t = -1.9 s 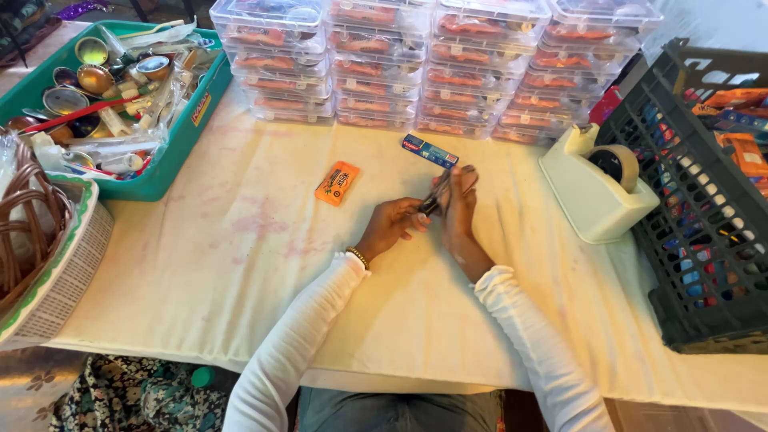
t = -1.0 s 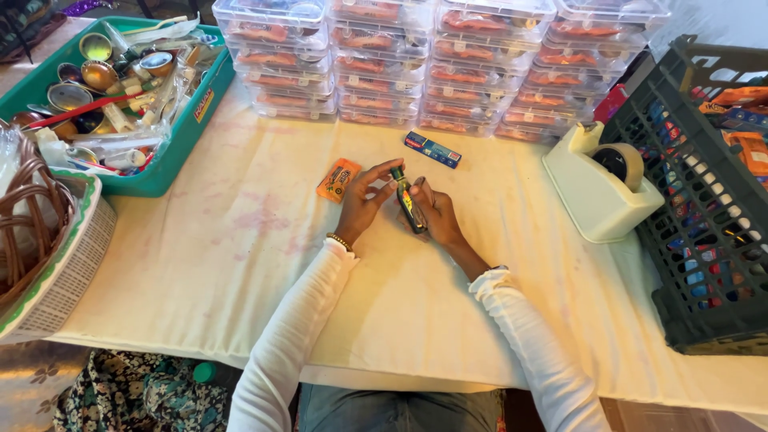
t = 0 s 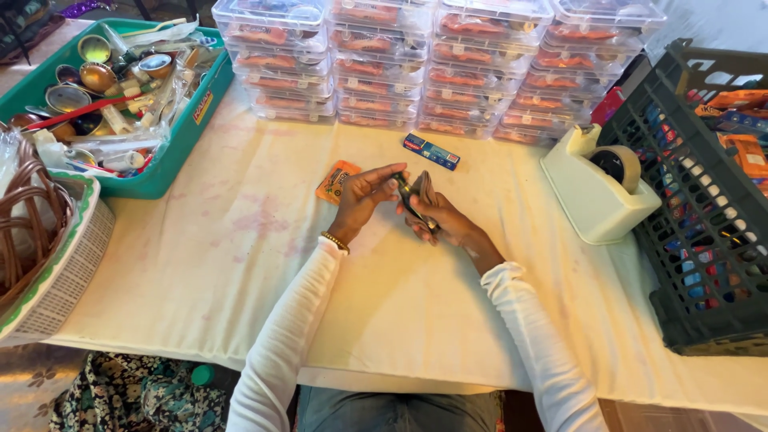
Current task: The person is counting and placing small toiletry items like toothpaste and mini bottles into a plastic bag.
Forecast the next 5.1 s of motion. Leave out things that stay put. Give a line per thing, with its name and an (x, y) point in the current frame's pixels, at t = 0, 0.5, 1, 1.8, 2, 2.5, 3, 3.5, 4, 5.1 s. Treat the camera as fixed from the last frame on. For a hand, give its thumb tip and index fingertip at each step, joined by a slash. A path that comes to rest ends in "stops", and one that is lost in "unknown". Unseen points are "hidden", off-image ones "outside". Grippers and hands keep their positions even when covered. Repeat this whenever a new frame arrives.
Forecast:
small dark green bottle: (413, 203) (411, 191) (428, 192) (426, 170) (433, 198) (445, 191) (441, 193) (423, 190) (413, 203) (404, 193)
brown wiping cloth: (422, 198) (414, 197) (448, 180) (429, 181) (445, 181) (466, 172) (472, 174) (450, 182) (426, 205) (419, 200)
left hand: (394, 182)/(401, 165) (396, 177)/(393, 176) (408, 191)/(405, 176) (412, 203)/(403, 191) (432, 220)/(419, 207) (425, 200)/(425, 205) (423, 208)/(416, 196) (399, 182)/(402, 183) (401, 186)/(396, 186) (382, 168)/(385, 169)
right hand: (414, 197)/(402, 211) (428, 196)/(423, 180) (448, 167)/(440, 186) (444, 169)/(412, 173) (448, 167)/(431, 172) (487, 155)/(464, 153) (479, 156)/(469, 165) (453, 163)/(445, 174) (405, 219)/(419, 214) (396, 202)/(404, 199)

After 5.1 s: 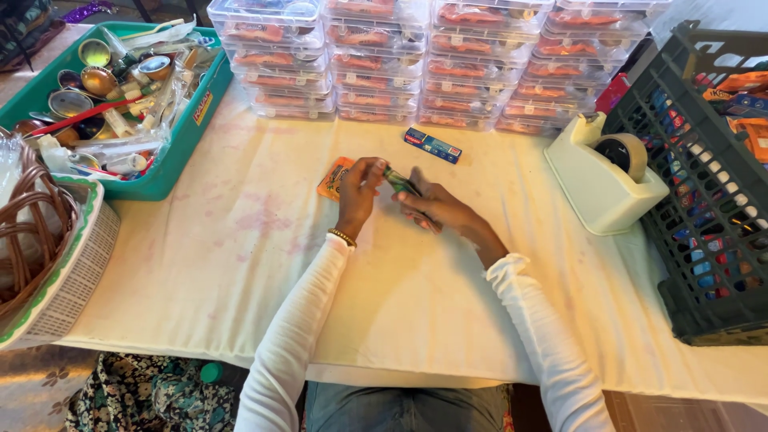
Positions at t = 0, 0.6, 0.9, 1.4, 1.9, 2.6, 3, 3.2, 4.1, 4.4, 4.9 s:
small dark green bottle: (404, 187) (393, 172) (391, 168) (414, 178) (439, 188) (445, 172) (444, 181) (443, 175) (418, 189) (423, 194) (470, 149)
brown wiping cloth: (419, 194) (415, 195) (455, 162) (433, 177) (451, 170) (437, 180) (456, 172) (467, 175) (447, 175) (443, 183) (487, 167)
left hand: (381, 162)/(385, 164) (398, 182)/(402, 185) (395, 176)/(397, 177) (430, 215)/(429, 201) (424, 193)/(438, 195) (431, 214)/(427, 199) (428, 196)/(438, 190) (414, 186)/(430, 191) (400, 182)/(412, 184) (405, 198)/(418, 184) (366, 181)/(339, 144)
right hand: (396, 197)/(404, 194) (411, 189)/(413, 179) (484, 151)/(452, 150) (444, 154)/(433, 179) (473, 148)/(447, 149) (447, 156)/(432, 177) (478, 152)/(451, 162) (494, 154)/(454, 157) (440, 161)/(435, 178) (434, 168)/(431, 192) (476, 160)/(484, 152)

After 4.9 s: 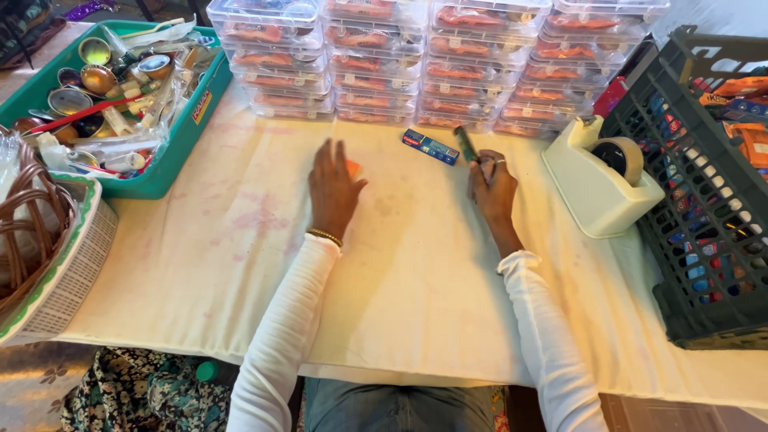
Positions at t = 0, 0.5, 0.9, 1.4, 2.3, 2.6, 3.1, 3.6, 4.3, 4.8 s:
orange soap packet: (346, 175) (372, 168) (395, 182) (388, 179) (376, 173) (390, 175) (395, 187) (406, 197) (404, 201) (400, 205)
brown wiping cloth: (486, 168) (508, 174) (465, 155) (399, 176) (405, 175) (409, 180) (401, 178) (420, 180) (407, 170) (401, 179)
left hand: (365, 180)/(339, 143) (362, 163)/(374, 163) (367, 165)/(403, 174) (374, 166)/(400, 172) (344, 163)/(380, 159) (352, 164)/(397, 163) (362, 167)/(408, 173) (408, 189)/(419, 182) (400, 187)/(415, 189) (416, 207)/(416, 202)
right hand: (475, 161)/(484, 152) (486, 172)/(504, 172) (459, 162)/(461, 144) (389, 195)/(382, 165) (408, 178)/(407, 159) (386, 201)/(381, 177) (401, 185)/(418, 149) (418, 173)/(421, 156) (417, 173)/(418, 162) (406, 181)/(399, 171)

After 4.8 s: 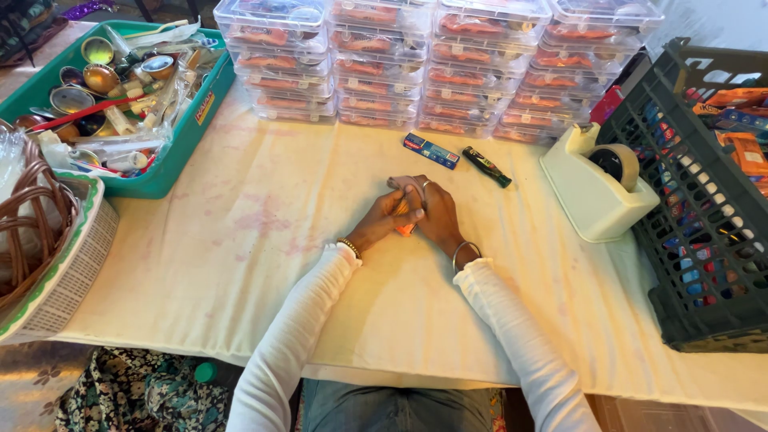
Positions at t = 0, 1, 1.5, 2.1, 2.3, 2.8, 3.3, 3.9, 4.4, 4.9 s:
orange soap packet: (406, 211) (397, 200) (394, 198) (398, 191) (391, 184) (397, 189) (393, 191) (389, 196) (397, 195) (381, 176)
brown wiping cloth: (406, 186) (400, 175) (397, 177) (404, 171) (404, 174) (393, 177) (398, 173) (395, 172) (414, 178) (384, 197)
left hand: (420, 213)/(419, 208) (364, 172)/(410, 182) (377, 175)/(402, 176) (393, 186)/(398, 174) (387, 187)/(378, 163) (392, 187)/(402, 178) (375, 171)/(408, 168) (367, 170)/(396, 170) (366, 172)/(405, 172) (340, 168)/(387, 164)
right hand: (410, 188)/(403, 177) (408, 189)/(409, 161) (402, 194)/(396, 169) (409, 187)/(408, 160) (410, 192)/(412, 163) (401, 196)/(398, 164) (415, 183)/(415, 157) (393, 200)/(381, 176) (408, 187)/(414, 163) (398, 217)/(369, 201)

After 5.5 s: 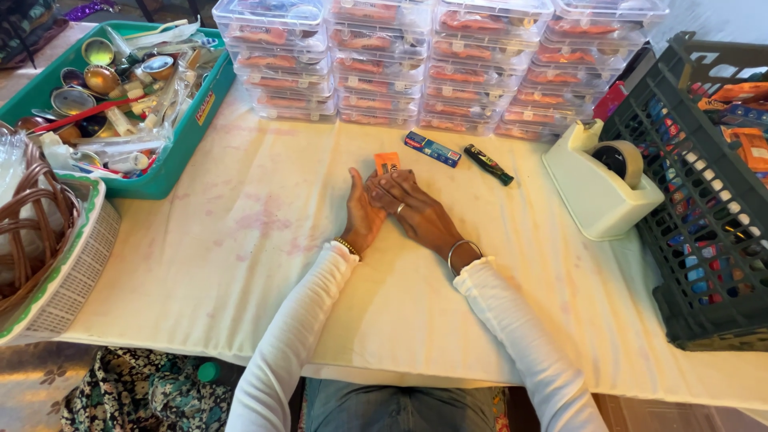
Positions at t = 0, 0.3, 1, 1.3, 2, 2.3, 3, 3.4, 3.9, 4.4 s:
orange soap packet: (388, 173) (409, 206) (410, 208) (422, 216) (411, 189) (420, 195) (396, 208) (395, 193) (390, 191) (398, 196)
brown wiping cloth: (389, 188) (419, 175) (412, 183) (424, 188) (423, 186) (433, 182) (398, 190) (415, 181) (418, 183) (419, 175)
left hand: (348, 166)/(400, 166) (410, 192)/(419, 184) (413, 206)/(420, 195) (427, 217)/(429, 206) (404, 195)/(400, 181) (412, 208)/(410, 185) (388, 181)/(390, 176) (378, 180)/(377, 177) (397, 187)/(394, 182) (397, 191)/(405, 181)
right hand: (397, 212)/(379, 192) (419, 186)/(414, 163) (415, 186)/(405, 167) (429, 179)/(425, 188) (437, 176)/(419, 168) (429, 180)/(418, 170) (402, 190)/(401, 205) (408, 188)/(409, 182) (411, 186)/(411, 186) (433, 175)/(448, 148)

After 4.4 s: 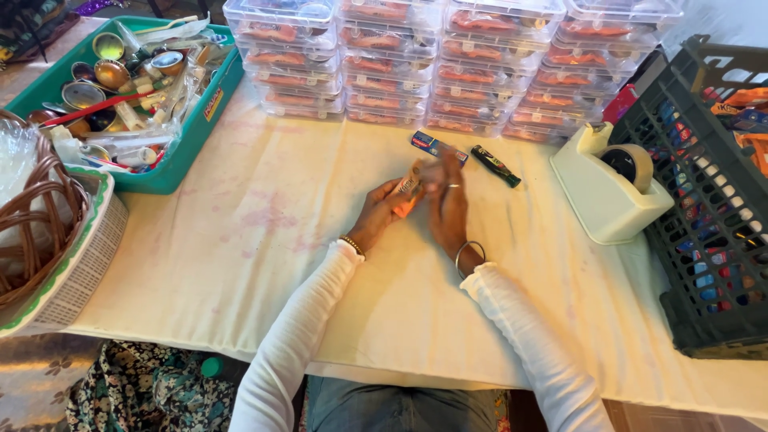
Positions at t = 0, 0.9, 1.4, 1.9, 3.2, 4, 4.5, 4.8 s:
orange soap packet: (407, 196) (404, 180) (406, 183) (403, 180) (409, 186) (420, 206) (412, 200) (410, 178)
brown wiping cloth: (430, 175) (401, 190) (398, 192) (395, 195) (423, 185) (436, 178) (417, 175) (396, 192)
left hand: (406, 191)/(414, 180) (378, 175)/(402, 174) (383, 179)/(400, 194) (366, 169)/(408, 172) (406, 183)/(380, 154) (400, 178)/(439, 185) (389, 174)/(429, 182) (367, 169)/(411, 170)
right hand: (443, 176)/(459, 148) (395, 206)/(384, 179) (393, 213)/(393, 179) (393, 212)/(386, 185) (419, 192)/(416, 170) (438, 176)/(436, 165) (425, 180)/(417, 165) (400, 208)/(392, 183)

